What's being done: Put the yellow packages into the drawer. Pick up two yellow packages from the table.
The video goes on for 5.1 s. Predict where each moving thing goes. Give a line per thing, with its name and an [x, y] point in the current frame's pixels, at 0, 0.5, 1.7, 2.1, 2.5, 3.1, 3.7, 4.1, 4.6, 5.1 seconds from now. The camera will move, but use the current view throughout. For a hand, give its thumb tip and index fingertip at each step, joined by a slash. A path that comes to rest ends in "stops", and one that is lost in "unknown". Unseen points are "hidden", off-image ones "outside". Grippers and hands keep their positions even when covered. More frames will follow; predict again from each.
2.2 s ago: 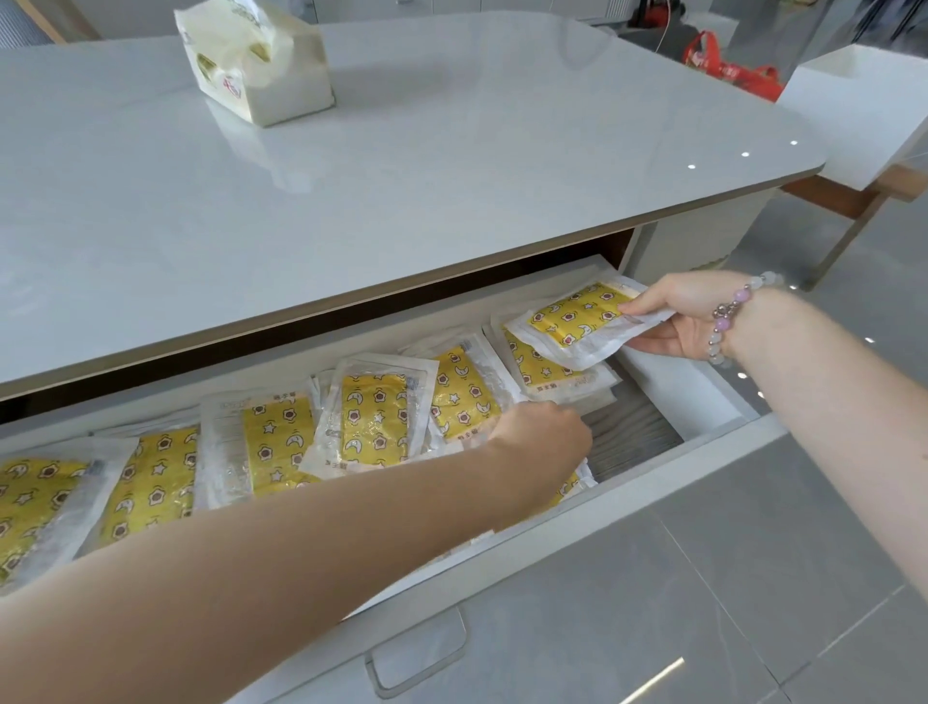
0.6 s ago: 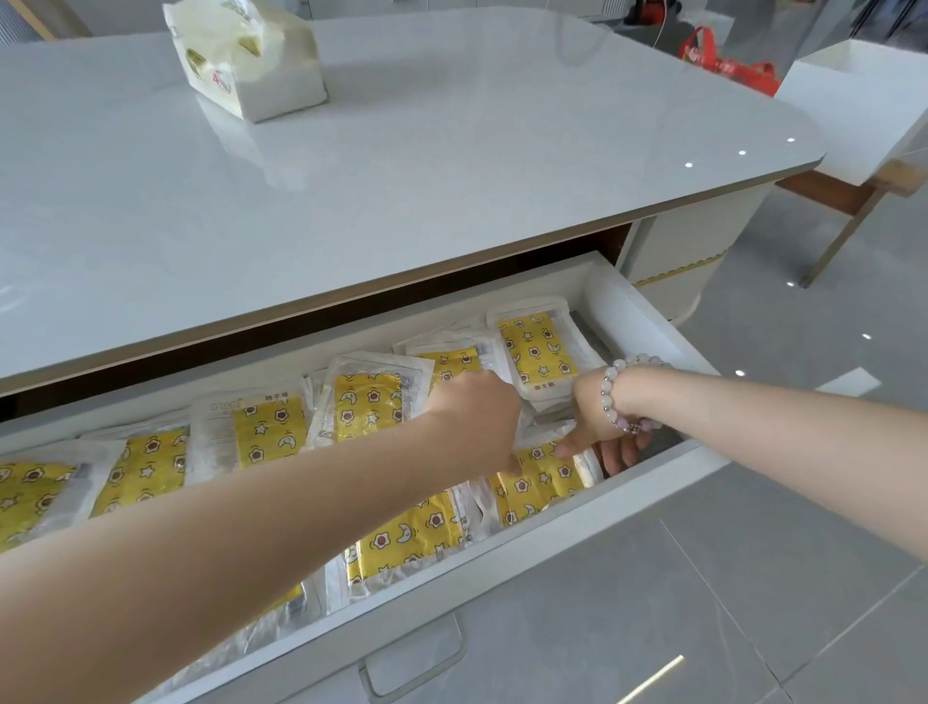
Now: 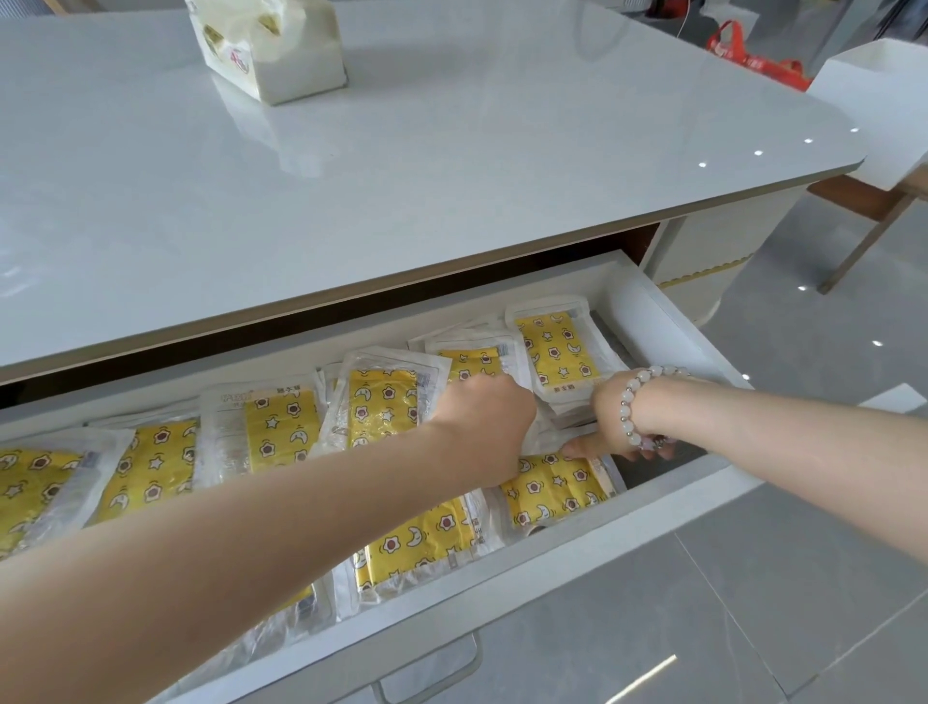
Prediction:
left hand: [501, 440]/[490, 430] [491, 332]/[466, 345] unknown
right hand: [557, 447]/[635, 455] [583, 269]/[600, 283] unknown

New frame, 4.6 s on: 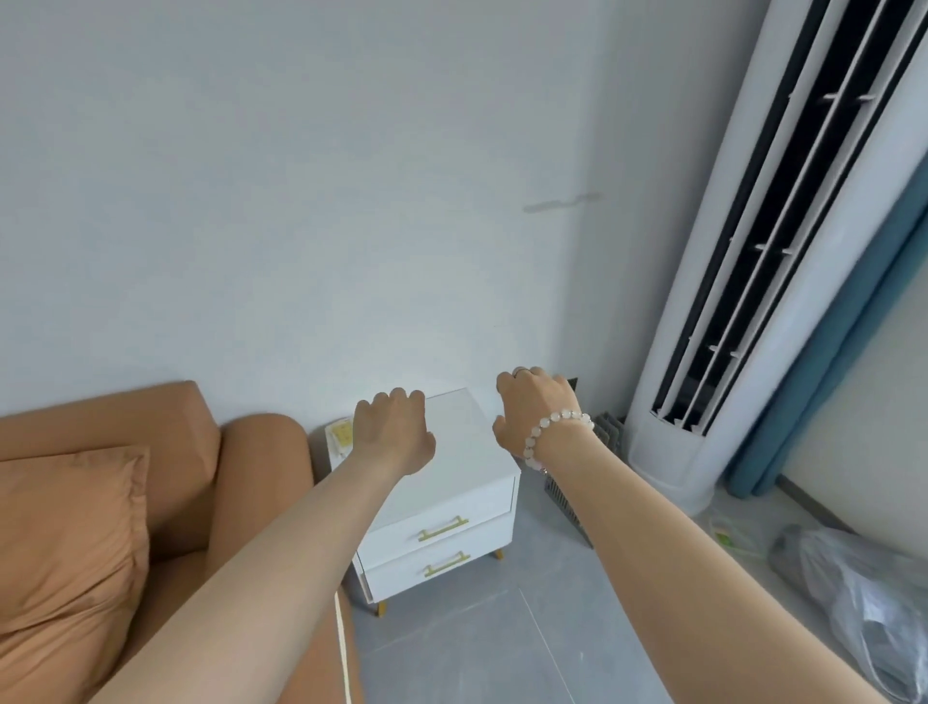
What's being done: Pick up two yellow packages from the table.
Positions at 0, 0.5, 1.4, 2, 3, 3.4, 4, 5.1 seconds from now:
stack of yellow packages: [342, 435] [342, 435] [342, 435] [342, 435] [346, 422] [385, 419] [402, 424] [413, 434]
left hand: [425, 419]/[415, 399] [381, 370]/[373, 359] [328, 400]/[322, 403] [340, 417]/[321, 423] [354, 426]/[347, 425] [390, 425]/[383, 423] [375, 420]/[369, 426] [356, 441]/[349, 448]
right hand: [501, 400]/[501, 384] [436, 346]/[434, 341] [384, 398]/[383, 398] [384, 432]/[381, 427] [374, 412]/[378, 423] [370, 416]/[368, 423] [388, 420]/[387, 426] [399, 429]/[404, 432]

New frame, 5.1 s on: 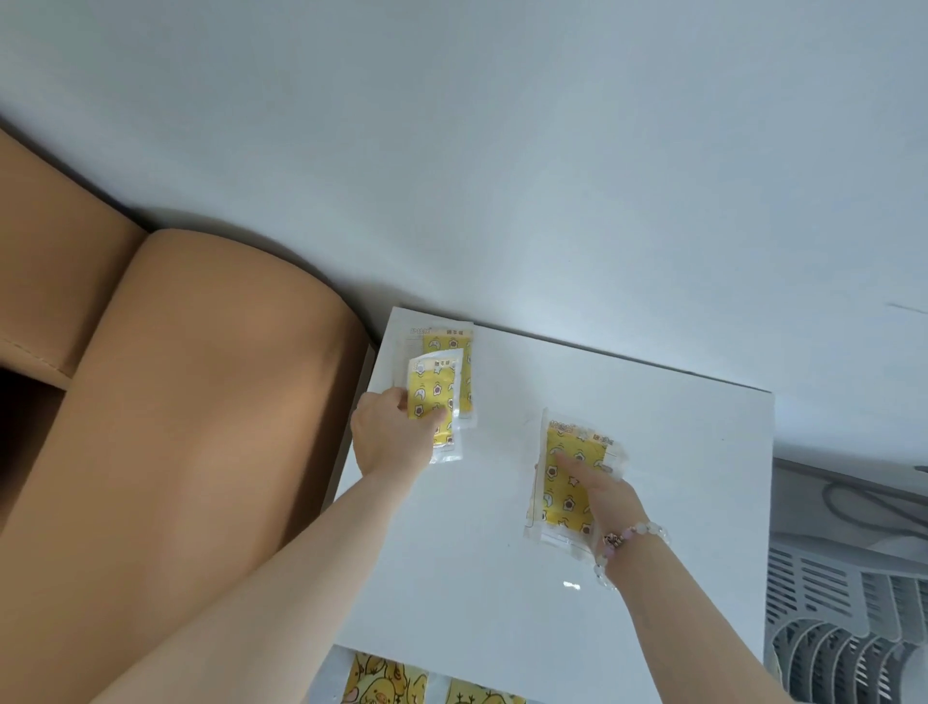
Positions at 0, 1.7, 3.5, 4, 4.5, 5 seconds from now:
stack of yellow packages: [574, 479] [517, 494] [562, 470] [544, 476] [522, 482] [534, 465]
left hand: [441, 402]/[422, 406] [539, 469]/[547, 383] [473, 406]/[478, 383] [532, 449]/[540, 444] [536, 445]/[538, 425] [433, 361]/[382, 370]
right hand: [550, 450]/[558, 464] [509, 443]/[499, 462] [564, 434]/[547, 441] unknown

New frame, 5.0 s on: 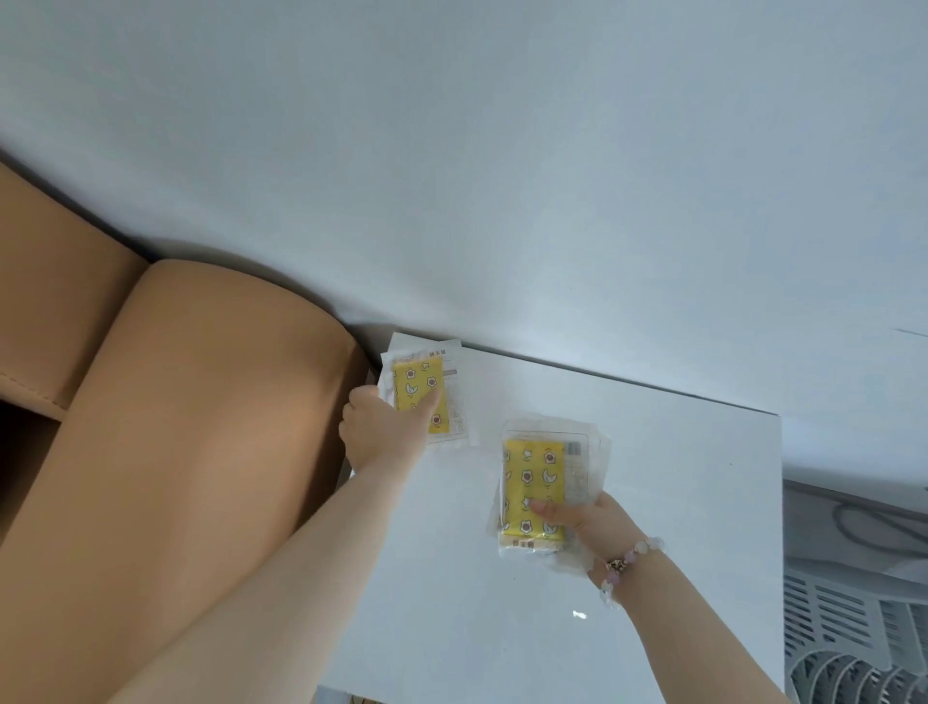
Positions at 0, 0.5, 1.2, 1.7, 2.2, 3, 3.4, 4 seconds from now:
stack of yellow packages: [539, 491] [559, 497] [595, 487] [607, 510] [605, 507] [605, 505] [638, 528] outside
stack of yellow packages: [422, 393] [426, 401] [541, 505] [555, 517] [532, 524] [486, 513] [509, 511] hidden
left hand: [435, 385]/[382, 395] [440, 414]/[406, 401] [545, 522]/[530, 494] [549, 522]/[540, 487] [526, 514]/[529, 492] [496, 498]/[490, 479] [522, 487]/[526, 469] unknown
right hand: [522, 511]/[519, 489] [539, 514]/[537, 493] [562, 486]/[538, 493] [622, 466]/[619, 484] [597, 478]/[563, 483] [586, 484]/[565, 483] [614, 514]/[604, 511] unknown

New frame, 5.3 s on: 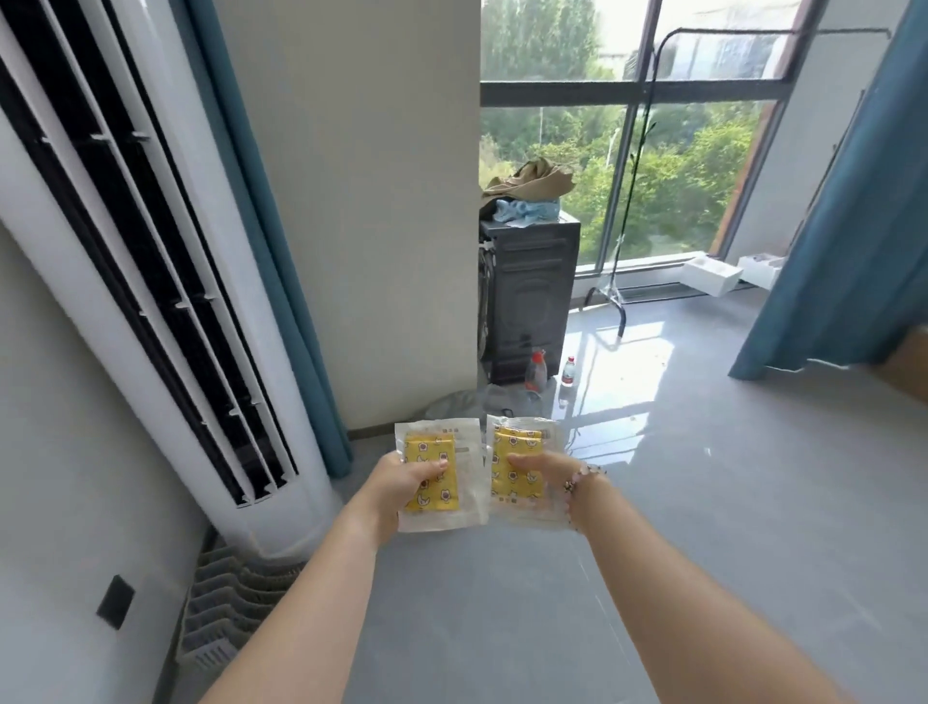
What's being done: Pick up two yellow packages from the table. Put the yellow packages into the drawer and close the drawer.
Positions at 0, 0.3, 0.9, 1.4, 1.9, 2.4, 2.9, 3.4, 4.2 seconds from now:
stack of yellow packages: [522, 466] [691, 472] outside outside outside hidden hidden hidden hidden
stack of yellow packages: [436, 473] [600, 459] outside outside outside hidden hidden hidden hidden
left hand: [445, 465]/[449, 460] [607, 452]/[610, 444] outside outside outside unknown
right hand: [492, 457]/[507, 468] [669, 458]/[668, 472] outside outside outside unknown

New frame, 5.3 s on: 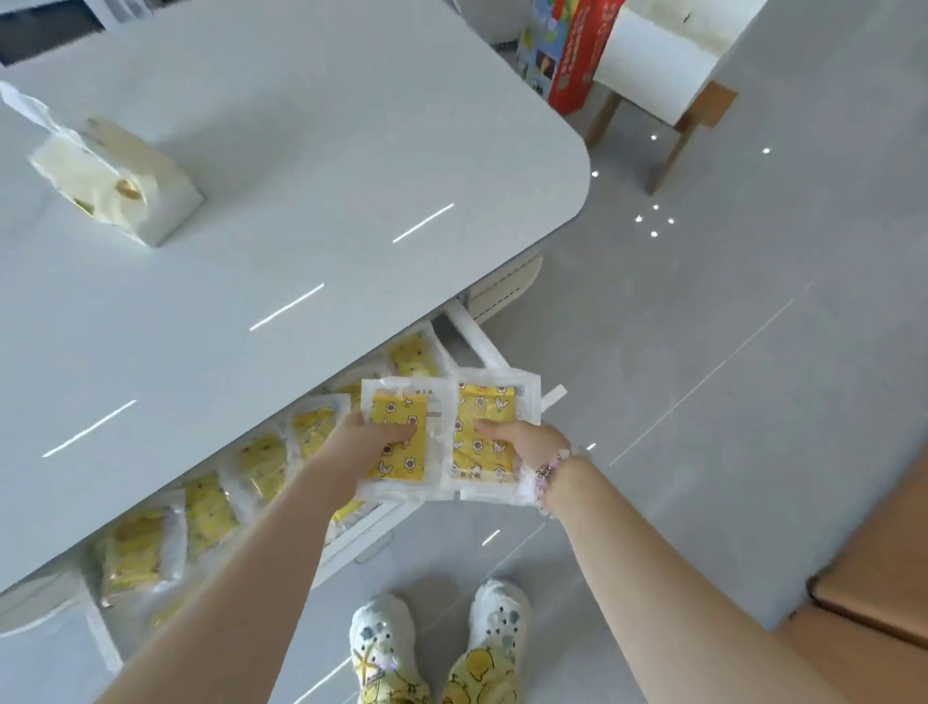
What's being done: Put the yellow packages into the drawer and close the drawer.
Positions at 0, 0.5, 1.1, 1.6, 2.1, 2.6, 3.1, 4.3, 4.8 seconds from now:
stack of yellow packages: [490, 434] [453, 394] [425, 365] [426, 370] [418, 382] [409, 396] stops
stack of yellow packages: [403, 437] [343, 448] [352, 434] [362, 451] [383, 444] [385, 446] [416, 460] [414, 463] hidden
yellow package: hidden hidden hidden hidden hidden [455, 370] [446, 359] [421, 411] [416, 449]
left hand: [418, 426]/[403, 421] [354, 432]/[344, 424] [360, 416]/[359, 405] [369, 435]/[371, 427] [393, 432]/[396, 418] [385, 424]/[385, 424] [420, 439]/[409, 438] [411, 412]/[409, 400] [407, 442]/[396, 446]

